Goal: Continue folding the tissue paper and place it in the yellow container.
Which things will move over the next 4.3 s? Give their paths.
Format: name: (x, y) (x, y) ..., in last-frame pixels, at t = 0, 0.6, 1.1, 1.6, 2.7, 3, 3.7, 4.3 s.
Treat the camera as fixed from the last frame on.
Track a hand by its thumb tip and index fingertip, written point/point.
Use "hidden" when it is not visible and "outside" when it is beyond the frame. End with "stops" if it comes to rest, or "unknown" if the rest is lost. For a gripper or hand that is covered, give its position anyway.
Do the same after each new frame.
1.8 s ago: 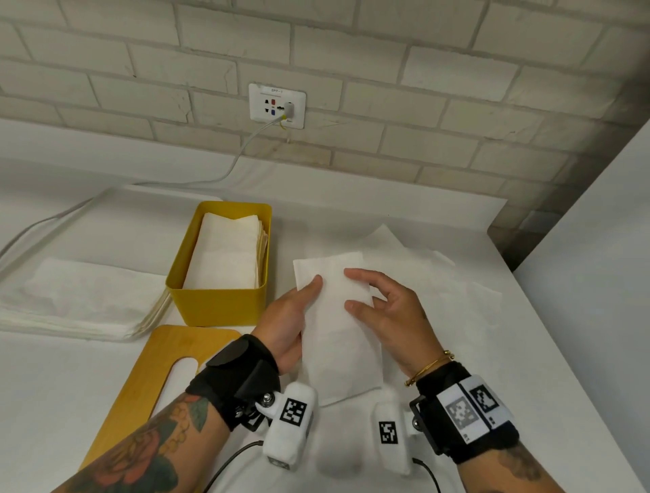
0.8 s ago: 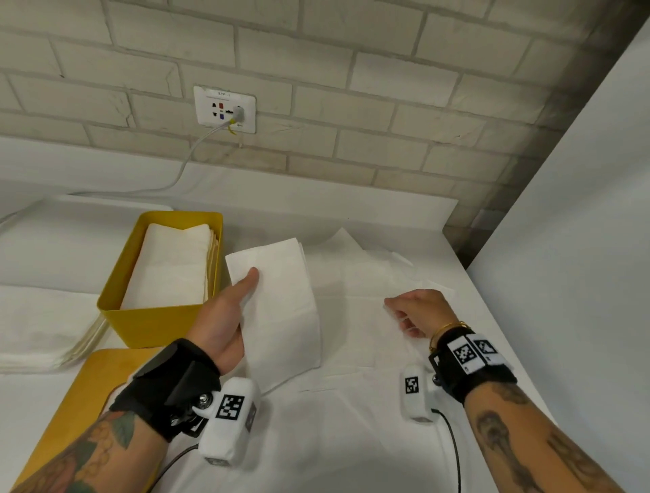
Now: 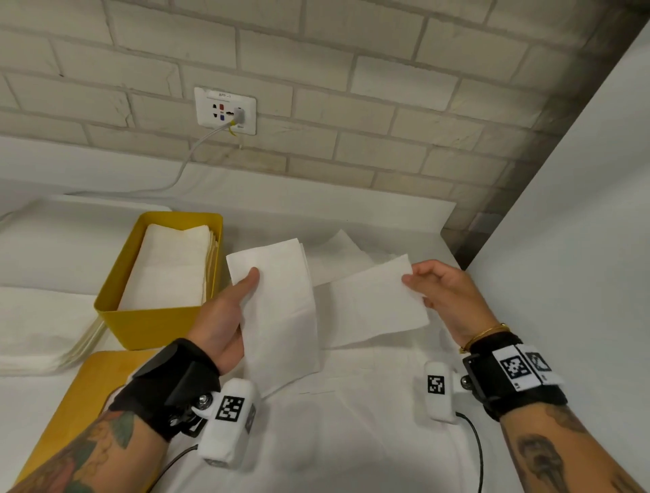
stack of folded white tissues: (277, 315) (271, 282) (320, 333) (318, 342) (315, 341) (309, 328) (290, 303) (284, 308)
white tissue sheet: (371, 302) (414, 268) (337, 332) (330, 336) (328, 343) hidden hidden hidden
left hand: (259, 271)/(277, 275) (254, 238)/(273, 243) (306, 278)/(328, 282) (314, 323)/(322, 305) (275, 260)/(309, 271) (257, 258)/(309, 271) (263, 242)/(290, 252) (266, 292)/(269, 273)
right hand: (402, 276)/(404, 274) (427, 242)/(440, 235) (329, 257)/(342, 248) (330, 278)/(332, 275) (332, 276)/(328, 256) (315, 277)/(314, 263) (306, 349)/(321, 331) (290, 304)/(287, 285)

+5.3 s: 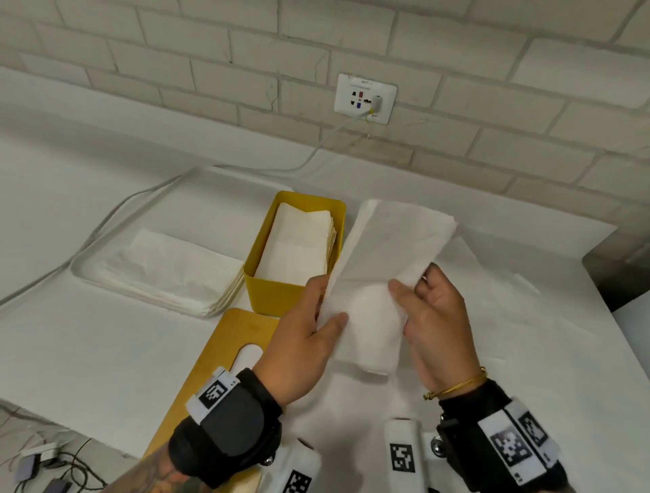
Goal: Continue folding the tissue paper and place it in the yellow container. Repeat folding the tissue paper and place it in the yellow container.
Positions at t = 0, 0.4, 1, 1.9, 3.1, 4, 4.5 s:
stack of folded white tissues: (379, 283) (314, 213) (295, 244) (306, 252) (299, 247) stops
stack of folded white tissues: hidden hidden hidden hidden (459, 292) (542, 292) (523, 301)
left hand: (343, 311)/(345, 275) (277, 244)/(271, 209) (262, 272)/(264, 274) (315, 224)/(318, 223) (415, 274)/(405, 255) (525, 289)/(522, 249) (506, 278)/(502, 277)
right hand: (392, 285)/(391, 263) (343, 206)/(342, 207) (317, 231)/(325, 221) (262, 291)/(266, 280) (522, 288)/(519, 286) (566, 254)/(576, 228) (520, 328)/(507, 297)

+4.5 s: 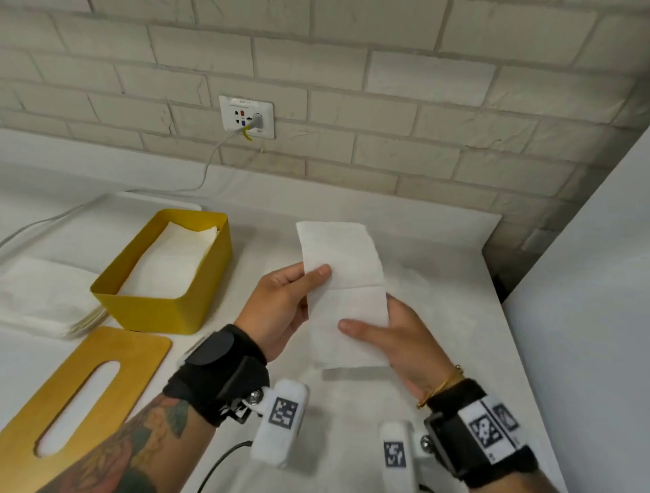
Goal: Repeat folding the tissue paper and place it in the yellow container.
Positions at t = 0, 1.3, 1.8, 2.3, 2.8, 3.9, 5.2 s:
stack of folded white tissues: (343, 293) (252, 345) (254, 318) (309, 310) (318, 326) (339, 318) (270, 299)
white tissue sheet: hidden (332, 330) (364, 309) (358, 338) (349, 329) hidden hidden
left hand: (326, 271)/(338, 272) (232, 305)/(247, 298) (236, 274)/(250, 268) (314, 269)/(334, 272) (327, 309)/(336, 305) (303, 261)/(342, 268) (254, 260)/(268, 259)
right hand: (338, 319)/(346, 291) (359, 308)/(364, 308) (391, 274)/(397, 268) (344, 252)/(351, 235) (370, 297)/(374, 275) (350, 277)/(354, 262) (321, 390)/(320, 384)

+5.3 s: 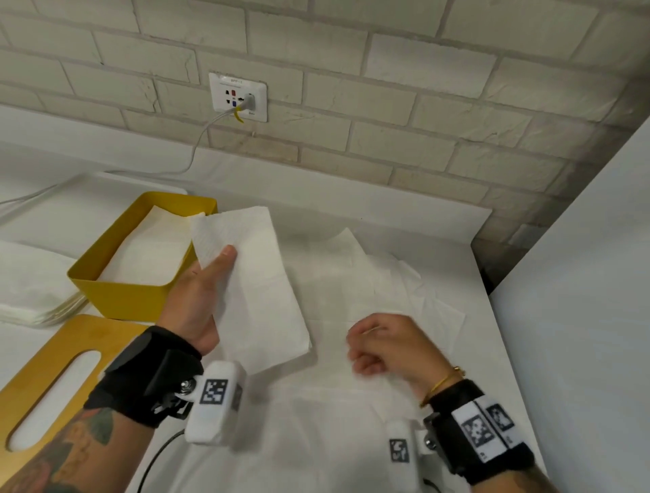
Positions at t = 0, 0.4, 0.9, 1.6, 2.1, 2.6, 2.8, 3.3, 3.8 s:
stack of folded white tissues: (254, 290) (253, 311) (252, 302) (315, 330) (311, 327) (304, 304) (306, 319) (335, 328) (302, 296)
white tissue sheet: hidden (340, 350) (361, 314) (363, 343) (350, 322) (392, 286) (353, 321) (341, 330) hidden
left hand: (233, 248)/(247, 243) (236, 269)/(250, 265) (235, 257)/(250, 255) (322, 284)/(343, 297) (325, 306)/(326, 306) (288, 267)/(303, 264) (298, 266)/(323, 263) (305, 268)/(338, 279) (269, 233)/(298, 242)
right hand: (350, 340)/(349, 340) (353, 331)/(362, 326) (388, 272)/(400, 274) (356, 257)/(366, 240) (378, 292)/(375, 280) (414, 287)/(400, 259) (369, 283)/(360, 265) (352, 278)/(346, 267) (338, 369)/(347, 355)

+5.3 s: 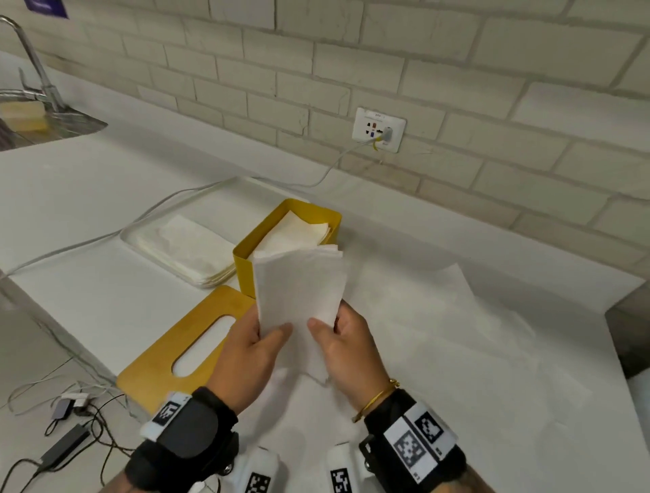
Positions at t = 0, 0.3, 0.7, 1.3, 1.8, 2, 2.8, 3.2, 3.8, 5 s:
stack of folded white tissues: (299, 305) (310, 343) (334, 363) (338, 361) (335, 337) (344, 313) (372, 365) (382, 361) (363, 336) (374, 346)
white tissue sheet: hidden hidden (435, 368) (444, 367) (500, 341) (529, 326) (409, 396) (415, 392) (402, 359) hidden
left hand: (293, 320)/(296, 309) (300, 304)/(316, 309) (327, 324)/(340, 322) (331, 322)/(344, 321) (328, 302)/(340, 304) (337, 279)/(347, 283) (393, 371)/(391, 359) (389, 365)/(393, 358) (369, 328)/(379, 328) (350, 287)/(377, 294)
right hand: (310, 317)/(301, 301) (322, 351)/(315, 330) (508, 350)/(505, 345) (512, 353)/(515, 354) (548, 315)/(565, 313) (567, 288)/(579, 277) (423, 318)/(430, 308) (437, 309)/(437, 314) (450, 323)/(442, 312) (374, 341)/(382, 313)

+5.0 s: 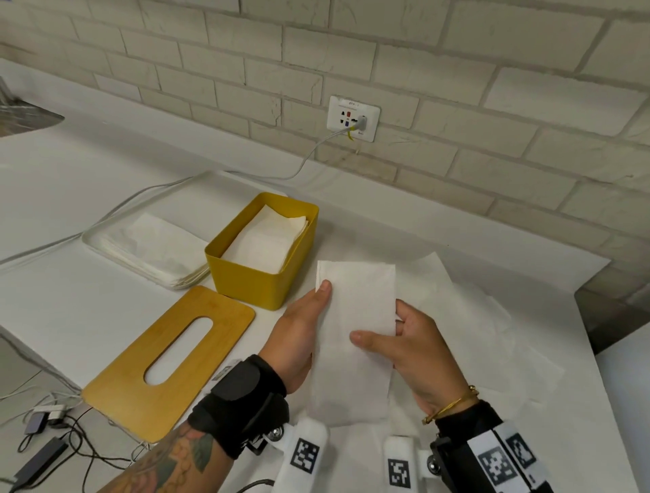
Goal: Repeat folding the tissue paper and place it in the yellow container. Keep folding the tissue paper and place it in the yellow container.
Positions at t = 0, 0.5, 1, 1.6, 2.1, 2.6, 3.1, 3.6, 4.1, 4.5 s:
stack of folded white tissues: (353, 341) (321, 315) (283, 283) (298, 308) (277, 218) (265, 235) (257, 238) (254, 222) (262, 226) (275, 234)
yellow rectangular container: (263, 251) (263, 251) (263, 251) (263, 251) (263, 251) (263, 251) (263, 251) (255, 241) (260, 242) (276, 247)
left hand: (327, 282)/(355, 288) (293, 265)/(324, 269) (255, 314)/(269, 277) (263, 346)/(268, 308) (227, 242)/(223, 221) (224, 237)/(237, 243) (215, 238)/(218, 251) (217, 233)/(226, 230) (222, 234)/(228, 240) (238, 242)/(245, 236)
right hand: (354, 335)/(361, 306) (329, 318)/(336, 289) (289, 292)/(289, 268) (297, 315)/(289, 307) (291, 209)/(289, 202) (286, 220)/(299, 211) (278, 221)/(294, 205) (224, 244)/(240, 266) (240, 246)/(256, 267) (266, 250)/(271, 269)

